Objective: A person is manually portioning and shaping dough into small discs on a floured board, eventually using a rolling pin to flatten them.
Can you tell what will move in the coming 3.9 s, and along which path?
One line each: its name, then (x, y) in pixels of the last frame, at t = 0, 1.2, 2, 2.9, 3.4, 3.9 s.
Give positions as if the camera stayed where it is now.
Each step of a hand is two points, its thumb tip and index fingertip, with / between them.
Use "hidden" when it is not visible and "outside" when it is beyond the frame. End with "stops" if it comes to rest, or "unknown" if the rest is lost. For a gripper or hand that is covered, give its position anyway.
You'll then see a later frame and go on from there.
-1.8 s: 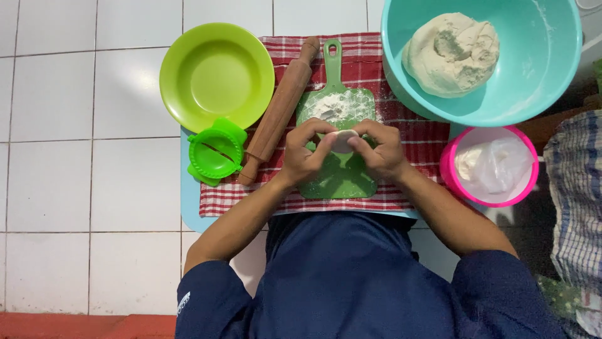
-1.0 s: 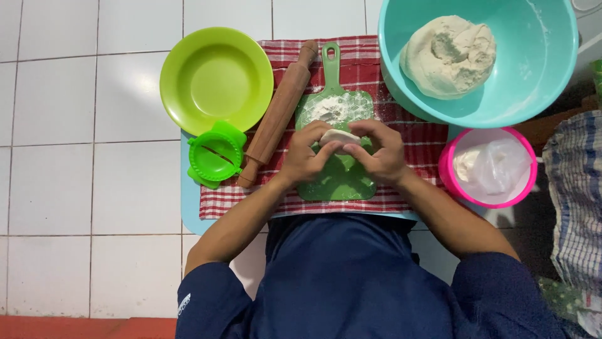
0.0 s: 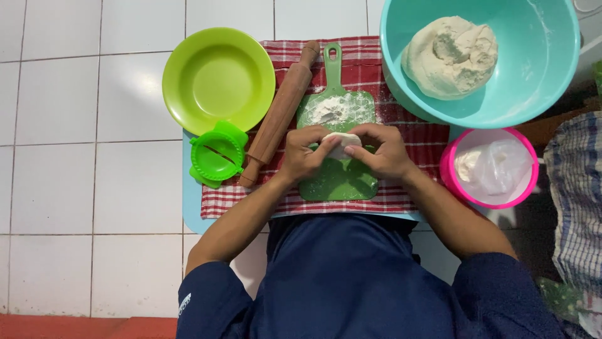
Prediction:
small piece of white dough: (342, 142) (344, 134) (345, 144) (336, 148) (332, 148) (336, 160)
left hand: (338, 135)/(337, 148) (345, 146)/(338, 121) (344, 159)/(346, 126) (347, 155)/(341, 136) (345, 151)/(349, 129) (348, 168)/(358, 134)
right hand: (345, 147)/(344, 137) (354, 132)/(356, 119) (344, 142)/(346, 131) (331, 157)/(333, 135) (327, 162)/(333, 138) (335, 163)/(332, 151)

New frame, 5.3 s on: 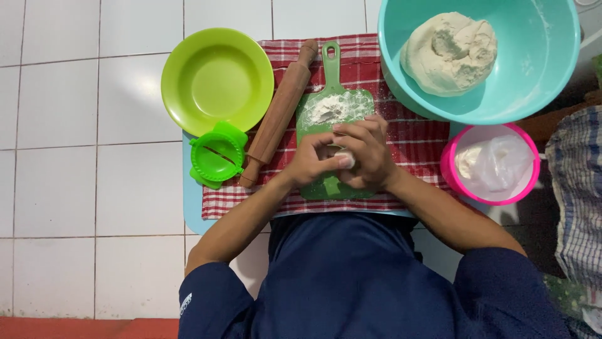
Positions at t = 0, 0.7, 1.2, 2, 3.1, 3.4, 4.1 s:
small piece of white dough: (345, 159) (346, 161) (343, 159) (342, 156) (340, 150) (339, 158) (336, 150)
left hand: (347, 159)/(350, 144) (344, 155)/(348, 139) (344, 150)/(342, 148) (352, 159)/(356, 136) (347, 156)/(346, 139) (355, 174)/(360, 147) (347, 158)/(342, 125)

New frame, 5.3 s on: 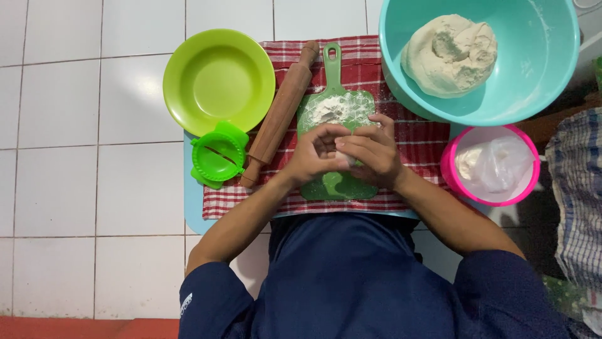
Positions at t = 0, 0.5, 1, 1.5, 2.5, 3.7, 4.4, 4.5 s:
left hand: (350, 165)/(348, 129) (348, 156)/(348, 125) (348, 161)/(347, 125) (345, 157)/(345, 122) (345, 160)/(346, 129) (346, 153)/(348, 141) (342, 143)/(344, 134) (345, 144)/(345, 136)
right hand: (334, 163)/(336, 147) (334, 159)/(337, 146) (334, 156)/(336, 148) (330, 160)/(331, 145) (337, 157)/(332, 145) (336, 155)/(344, 141) (332, 151)/(335, 134) (334, 153)/(336, 136)

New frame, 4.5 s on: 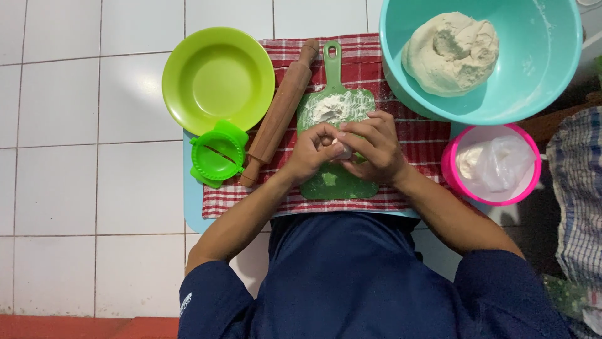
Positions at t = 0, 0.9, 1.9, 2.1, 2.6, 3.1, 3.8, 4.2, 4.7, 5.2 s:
small piece of white dough: (340, 147) (342, 155) (344, 156) (343, 155) (340, 159) (339, 146) (342, 155) (342, 155) (334, 159) (329, 153)
left hand: (346, 143)/(345, 135) (348, 150)/(349, 144) (348, 157)/(350, 137) (346, 154)/(347, 143) (351, 166)/(348, 149) (346, 151)/(341, 133) (348, 154)/(350, 144) (349, 155)/(350, 146) (355, 165)/(360, 150) (352, 172)/(348, 149)
right hand: (335, 152)/(337, 135) (331, 157)/(332, 138) (333, 154)/(337, 147) (330, 156)/(335, 138) (334, 160)/(336, 150) (334, 151)/(335, 135) (337, 154)/(335, 142) (339, 154)/(336, 144) (336, 164)/(328, 147) (330, 163)/(332, 140)

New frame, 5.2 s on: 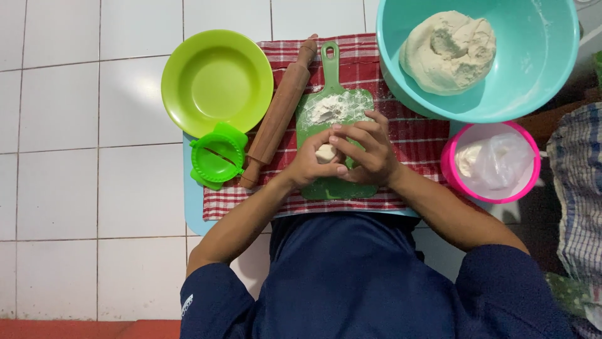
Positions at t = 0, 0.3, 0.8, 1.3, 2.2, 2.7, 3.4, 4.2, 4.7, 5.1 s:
small piece of white dough: (326, 153) (319, 150) (331, 149) (337, 147) (339, 150) (341, 134) (345, 135) stops
left hand: (350, 172)/(346, 149) (339, 163)/(335, 145) (344, 160)/(344, 129) (346, 154)/(338, 121) (345, 153)/(332, 120) (341, 140)/(340, 119) (337, 137)/(340, 121) (347, 146)/(345, 131) (340, 138)/(340, 125) (340, 141)/(340, 120)
right hand: (328, 163)/(330, 140) (324, 172)/(327, 142) (338, 153)/(327, 142) (336, 149)/(334, 141) (333, 153)/(332, 140) (343, 143)/(344, 124) (339, 143)/(342, 123) (348, 135)/(346, 130) (342, 139)/(342, 130) (343, 142)/(348, 141)

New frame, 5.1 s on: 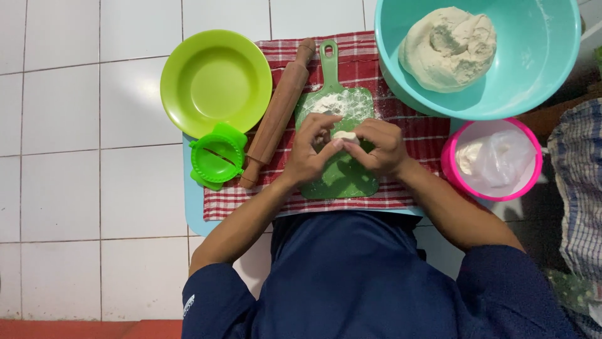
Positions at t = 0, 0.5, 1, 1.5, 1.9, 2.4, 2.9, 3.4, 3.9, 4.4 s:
left hand: (340, 139)/(340, 118) (342, 138)/(346, 136) (340, 137)/(341, 141) (341, 139)/(338, 130) (335, 134)/(338, 133) (339, 134)/(340, 130) (341, 138)/(339, 123) (334, 130)/(336, 127) (335, 136)/(335, 139) (342, 144)/(333, 146)
right hand: (343, 140)/(347, 140) (345, 143)/(351, 141) (348, 139)/(355, 150) (344, 139)/(347, 142) (342, 145)/(345, 141) (340, 138)/(343, 124) (345, 139)/(340, 138) (346, 137)/(341, 129) stops

